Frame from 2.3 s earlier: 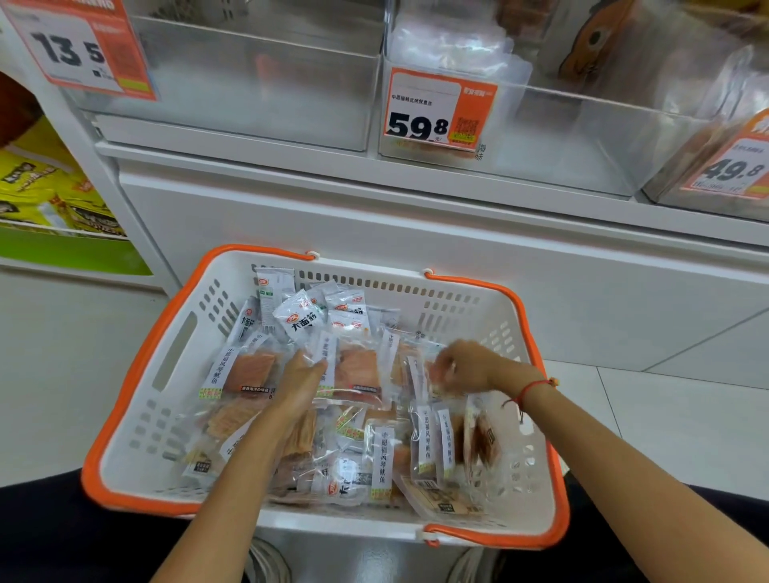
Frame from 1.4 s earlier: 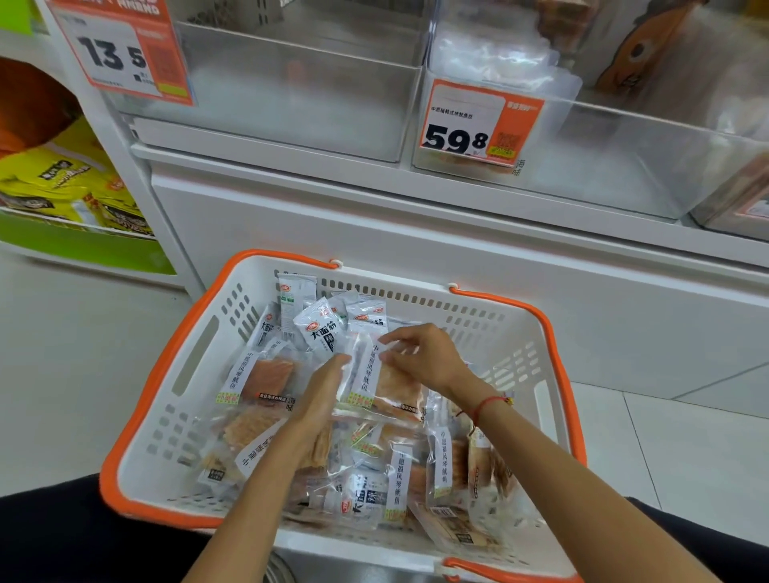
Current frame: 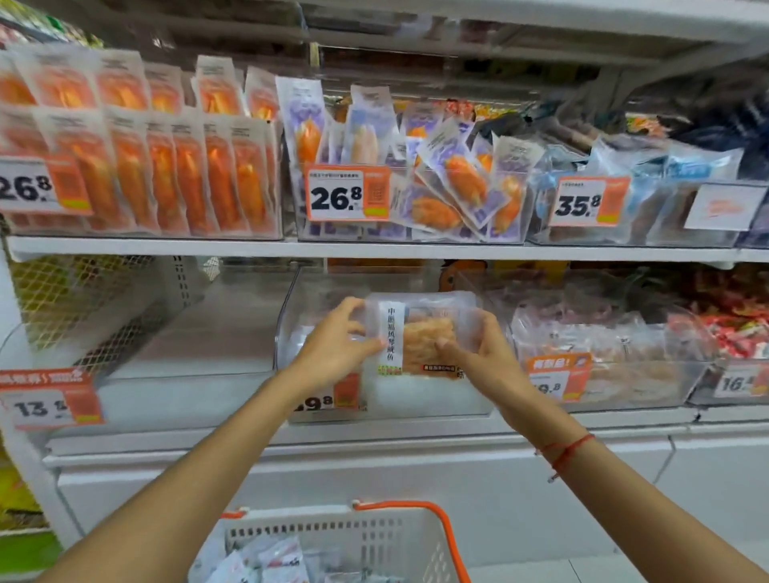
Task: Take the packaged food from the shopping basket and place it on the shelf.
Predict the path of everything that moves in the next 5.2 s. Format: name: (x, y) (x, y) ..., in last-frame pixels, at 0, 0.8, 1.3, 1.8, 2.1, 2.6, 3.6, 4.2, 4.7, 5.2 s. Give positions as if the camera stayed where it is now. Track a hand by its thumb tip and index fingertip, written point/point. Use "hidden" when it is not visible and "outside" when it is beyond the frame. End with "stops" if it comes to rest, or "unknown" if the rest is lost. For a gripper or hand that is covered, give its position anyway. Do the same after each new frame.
first bunch of clear squid snack packets: (421, 337) (408, 312) (401, 314) (400, 317) (400, 319) (404, 314) (399, 320) stops
left hand: (389, 343)/(373, 308) (388, 295)/(382, 285) (388, 300)/(394, 296) (384, 312)/(397, 303) (382, 310)/(395, 304) (379, 321)/(390, 310) (353, 373)/(368, 370) outside outside outside

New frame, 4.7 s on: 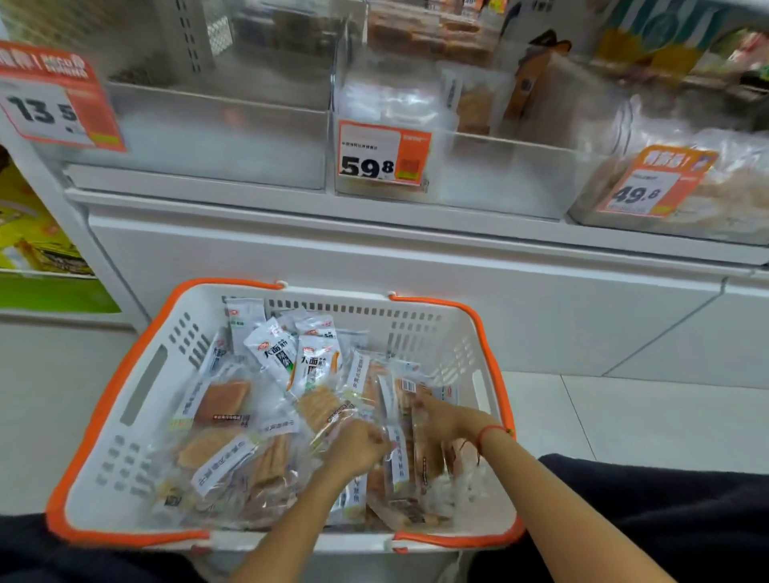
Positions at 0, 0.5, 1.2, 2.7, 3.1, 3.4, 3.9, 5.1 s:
second bunch of clear squid snack packets: (390, 454) (354, 413) (387, 420) (378, 387) (317, 370) (317, 374) (371, 397) (444, 256)
left hand: (393, 446)/(386, 462) (339, 391)/(350, 402) (391, 398)/(378, 402) (366, 383)/(368, 383) (300, 349)/(274, 340) (301, 353)/(277, 342) (347, 373)/(345, 365) (422, 250)/(419, 226)
right hand: (418, 432)/(409, 404) (410, 394)/(411, 403) (378, 362)/(385, 334) (384, 366)/(412, 373) (369, 446)/(368, 436) (389, 468)/(384, 461) (384, 378)/(374, 368) (444, 247)/(453, 241)

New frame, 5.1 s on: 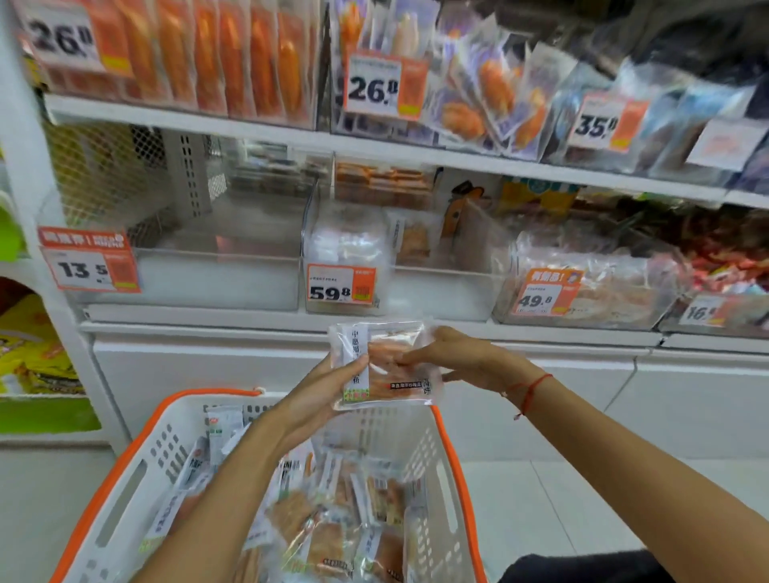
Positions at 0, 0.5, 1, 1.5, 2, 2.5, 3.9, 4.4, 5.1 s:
second bunch of clear squid snack packets: (384, 364) (441, 233) (426, 234) (414, 249) stops
left hand: (370, 360)/(367, 340) (424, 246)/(412, 201) (413, 232)/(399, 204) (406, 235)/(395, 213) (409, 254)/(407, 249) (404, 252)/(407, 241) (374, 335)/(378, 336) (342, 494)/(348, 489) (345, 522)/(345, 514)
right hand: (386, 356)/(398, 348) (452, 245)/(474, 215) (435, 236)/(458, 220) (426, 250)/(435, 252) (421, 253)/(428, 252) (424, 257)/(413, 248) (430, 359)/(419, 357) (397, 518)/(386, 518) (383, 521)/(371, 500)

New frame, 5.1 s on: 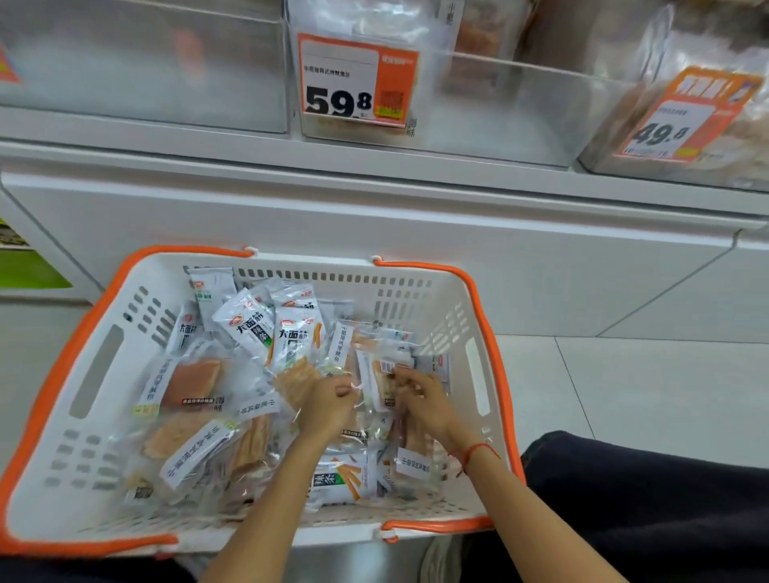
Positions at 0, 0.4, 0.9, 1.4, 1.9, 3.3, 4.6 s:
third bunch of clear squid snack packets: (382, 380) (353, 389) (371, 388) (272, 335) (274, 341) (288, 339) (366, 285)
left hand: (359, 394)/(360, 386) (313, 393)/(314, 358) (351, 362)/(348, 351) (240, 342)/(232, 328) (239, 347)/(244, 342) (269, 343)/(237, 330) (355, 293)/(325, 268)
right hand: (401, 394)/(388, 373) (360, 417)/(373, 359) (373, 372)/(370, 388) (346, 420)/(354, 366) (374, 335)/(370, 318) (421, 378)/(403, 380) (390, 276)/(386, 276)

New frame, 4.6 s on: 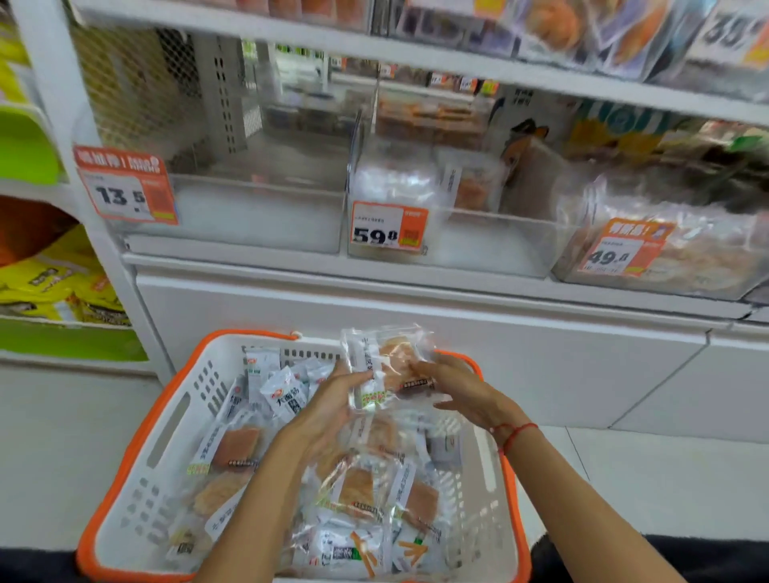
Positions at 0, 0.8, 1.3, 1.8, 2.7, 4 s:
third bunch of clear squid snack packets: (388, 364) (517, 158) (476, 190) (469, 203) (462, 204) (469, 198)
left hand: (381, 369)/(356, 350) (489, 166)/(467, 139) (460, 185)/(442, 152) (458, 195)/(464, 177) (439, 204)/(438, 196) (396, 338)/(408, 334)
right hand: (407, 358)/(404, 358) (530, 180)/(551, 145) (485, 192)/(493, 194) (481, 213)/(492, 208) (480, 215)/(478, 197) (447, 360)/(427, 360)

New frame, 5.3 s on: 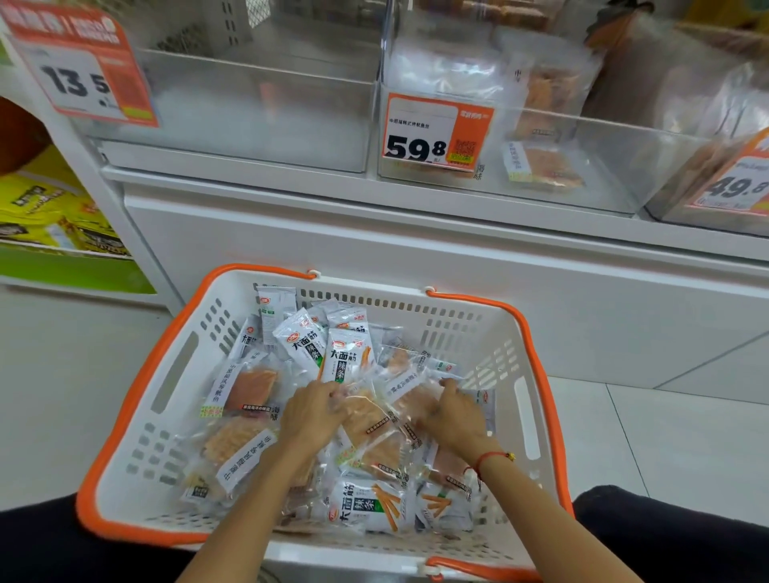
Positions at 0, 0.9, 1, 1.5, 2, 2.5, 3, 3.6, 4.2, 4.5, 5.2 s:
fourth bunch of clear squid snack packets: (375, 411) (393, 401) (391, 395) (386, 383) (312, 357) (310, 347) (388, 374) (437, 299) outside (636, 18) (577, 123)
left hand: (350, 403)/(344, 382) (354, 361)/(352, 375) (353, 359)/(364, 371) (356, 339)/(380, 359) (305, 349)/(297, 358) (305, 346)/(296, 346) (342, 371)/(357, 374) (429, 289)/(406, 284) outside (592, 60)/(524, 45) (543, 152)/(515, 133)
right hand: (415, 413)/(440, 391) (433, 383)/(429, 370) (425, 377)/(427, 367) (396, 372)/(401, 362) (385, 457)/(410, 416) (420, 402)/(422, 396) (413, 346)/(405, 340) (445, 271)/(459, 273) (671, 11)/(646, 34) (597, 83)/(591, 95) (563, 146)/(568, 153)

